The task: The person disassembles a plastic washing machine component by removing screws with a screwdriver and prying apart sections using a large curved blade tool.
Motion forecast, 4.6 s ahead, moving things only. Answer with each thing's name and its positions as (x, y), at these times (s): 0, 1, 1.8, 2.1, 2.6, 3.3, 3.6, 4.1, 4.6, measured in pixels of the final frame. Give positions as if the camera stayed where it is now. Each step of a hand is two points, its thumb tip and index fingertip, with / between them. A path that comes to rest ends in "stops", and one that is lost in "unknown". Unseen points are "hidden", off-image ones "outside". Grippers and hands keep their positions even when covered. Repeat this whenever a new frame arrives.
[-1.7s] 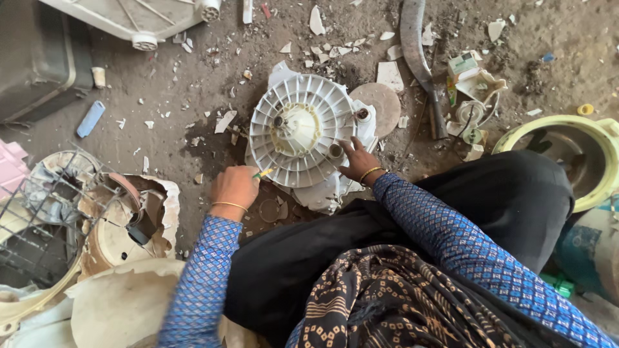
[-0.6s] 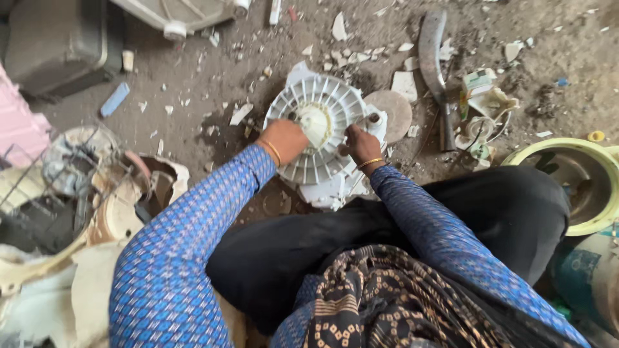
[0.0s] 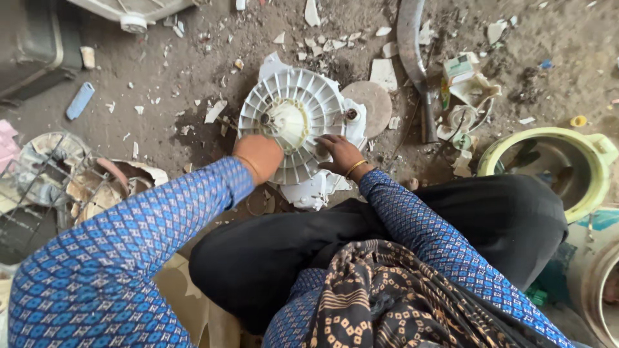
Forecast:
left hand: (269, 154)/(268, 157) (250, 167)/(249, 163) (255, 164)/(254, 163) (261, 171)/(258, 173) (266, 130)/(250, 129) (257, 142)/(261, 135) (277, 145)/(283, 131) (312, 171)/(307, 158) (292, 167)/(296, 124)
right hand: (322, 167)/(317, 139) (320, 156)/(314, 144) (323, 165)/(316, 145) (325, 164)/(315, 145) (306, 163)/(301, 136) (274, 163)/(267, 136) (284, 149)/(277, 126) (299, 141)/(293, 131) (295, 146)/(289, 139)

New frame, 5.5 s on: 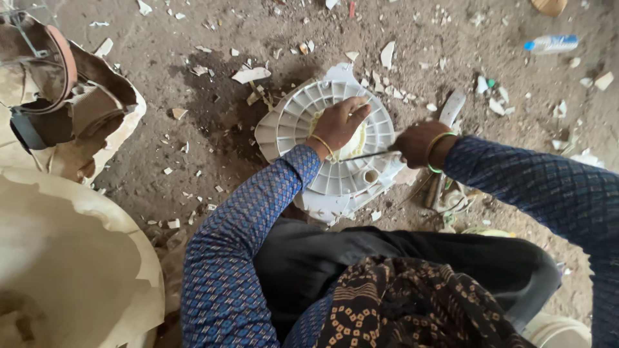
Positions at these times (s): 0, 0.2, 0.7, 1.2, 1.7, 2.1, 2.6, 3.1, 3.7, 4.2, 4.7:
white ribbed washing machine gearbox: (334, 140) (334, 140) (334, 140) (334, 140) (334, 140) (334, 140) (334, 140) (334, 140) (334, 140) (317, 136) (304, 146)
green and yellow screwdriver: (375, 154) (367, 158) (377, 147) (376, 150) (376, 153) (410, 174) (469, 209) outside outside (492, 230) hidden
left hand: (370, 108)/(363, 102) (362, 149)/(362, 139) (359, 158)/(358, 156) (357, 161)/(354, 160) (356, 159)/(357, 159) (357, 157)/(351, 156) (347, 168)/(347, 156) (315, 167)/(316, 151) (323, 173)/(317, 159) (321, 137)/(286, 121) (320, 134)/(299, 123)
right hand: (407, 156)/(398, 155) (386, 161)/(394, 163) (372, 141)/(376, 136) (373, 134)/(372, 151) (375, 146)/(378, 145) (377, 134)/(369, 150) (532, 192)/(514, 199) outside (615, 261)/(610, 275) (476, 220)/(474, 228) (432, 216)/(429, 226)

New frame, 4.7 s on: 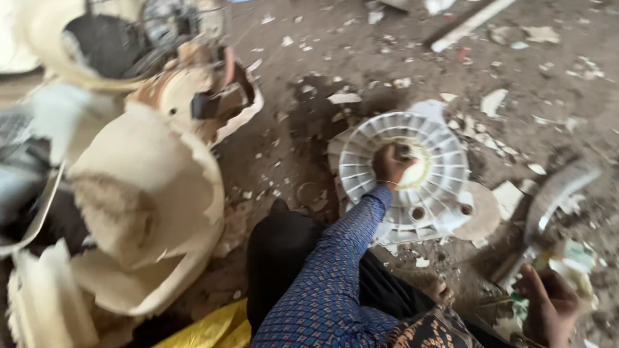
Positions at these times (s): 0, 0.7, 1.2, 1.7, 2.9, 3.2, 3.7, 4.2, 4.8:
white ribbed washing machine gearbox: (404, 172) (458, 210) (489, 210) (490, 216) stops
green and yellow screwdriver: hidden hidden (539, 300) (517, 299) (542, 242) (491, 242) (485, 223) (428, 219) (478, 245)
left hand: (419, 160)/(401, 148) (468, 201)/(469, 181) (549, 253)/(584, 230) (517, 314)/(517, 307) (542, 243)/(532, 228) (511, 255)/(503, 237) (484, 228)/(484, 216) (413, 222)/(425, 213) (446, 249)/(466, 233)
right hand: (527, 266)/(521, 278) (523, 283)/(521, 286) (536, 336)/(545, 333) outside (506, 283)/(536, 262) (485, 281)/(491, 275) (486, 294)/(506, 296) (465, 314)/(473, 304) outside

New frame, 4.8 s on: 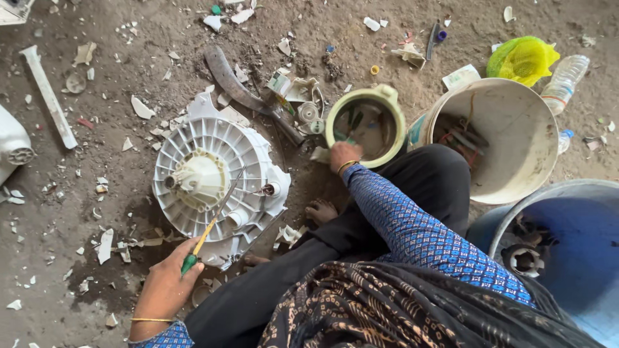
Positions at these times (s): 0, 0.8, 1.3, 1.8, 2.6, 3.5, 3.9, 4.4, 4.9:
white ribbed washing machine gearbox: (213, 179) (213, 179) (213, 179) (213, 179) (213, 179) (213, 179) (190, 173) (183, 180) (184, 169)
green and yellow screwdriver: (208, 230) (209, 221) (198, 220) (184, 243) (180, 234) (194, 210) (181, 168) (184, 163) (159, 197)
pale green round pot: (366, 128) (387, 101) (539, 112) (468, 77) hidden (323, 208) (304, 180) (293, 191) (297, 199)
left hand: (201, 267)/(194, 239) (201, 258)/(196, 233) (193, 257)/(184, 232) (188, 271)/(174, 246) (185, 268)/(168, 245) (185, 232)/(181, 213) (178, 186)/(174, 172) (180, 182)/(175, 166) (155, 226)/(149, 209)
right hand: (337, 160)/(339, 152) (374, 104)/(384, 89) outside/(615, 114) (543, 80)/(536, 65) (388, 201)/(392, 192) (318, 126)/(311, 108) (298, 189)/(299, 163) (290, 203)/(294, 193) (250, 202)/(227, 177)

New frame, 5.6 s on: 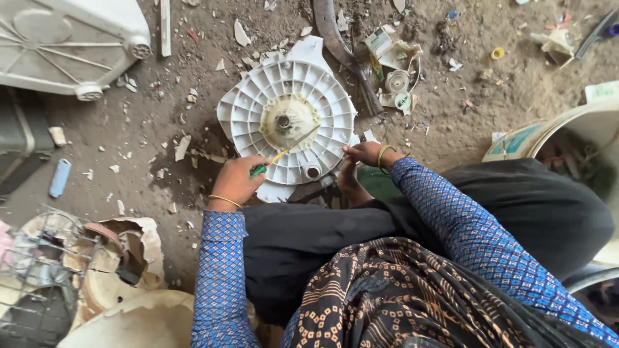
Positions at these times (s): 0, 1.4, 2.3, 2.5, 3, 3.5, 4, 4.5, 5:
green and yellow screwdriver: (280, 155) (275, 170) (262, 170) (274, 170) (270, 168) (260, 161) (257, 165) (253, 166) (249, 167)
left hand: (264, 175)/(267, 159) (265, 183)/(266, 174) (247, 181)/(248, 175) (270, 183)/(263, 185) (261, 177)/(261, 176) (251, 171)/(246, 169) (245, 172)/(246, 174) (251, 180)/(249, 173) (241, 180)/(236, 173)
right hand: (346, 149)/(349, 156) (355, 144)/(358, 131) (352, 149)/(353, 134) (350, 154)/(351, 137) (350, 151)/(348, 131) (356, 148)/(355, 125) (353, 149)/(350, 127) (358, 137)/(358, 116) (358, 137)/(357, 115)

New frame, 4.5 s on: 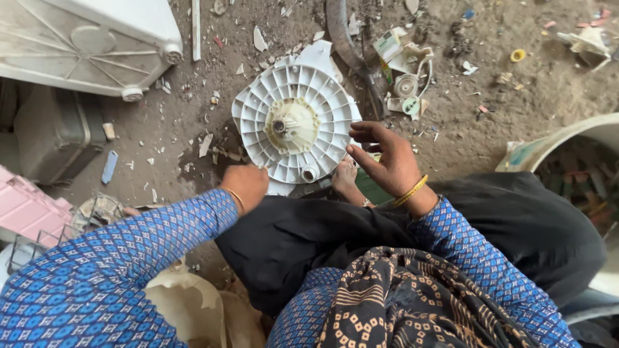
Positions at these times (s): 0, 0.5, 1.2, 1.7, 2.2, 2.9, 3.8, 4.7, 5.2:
left hand: (258, 178)/(258, 171) (252, 177)/(249, 169) (266, 158)/(259, 167) (245, 152)/(249, 138) (268, 172)/(272, 168) (261, 173)/(256, 163) (281, 171)/(281, 163) (276, 167)/(277, 153) (287, 174)/(292, 162)
right hand: (349, 147)/(353, 124) (349, 146)/(352, 123) (325, 178)/(325, 158) (288, 195)/(281, 168) (271, 162)/(263, 160) (313, 153)/(304, 141) (328, 143)/(317, 133) (343, 129)/(332, 119) (359, 130)/(347, 120)

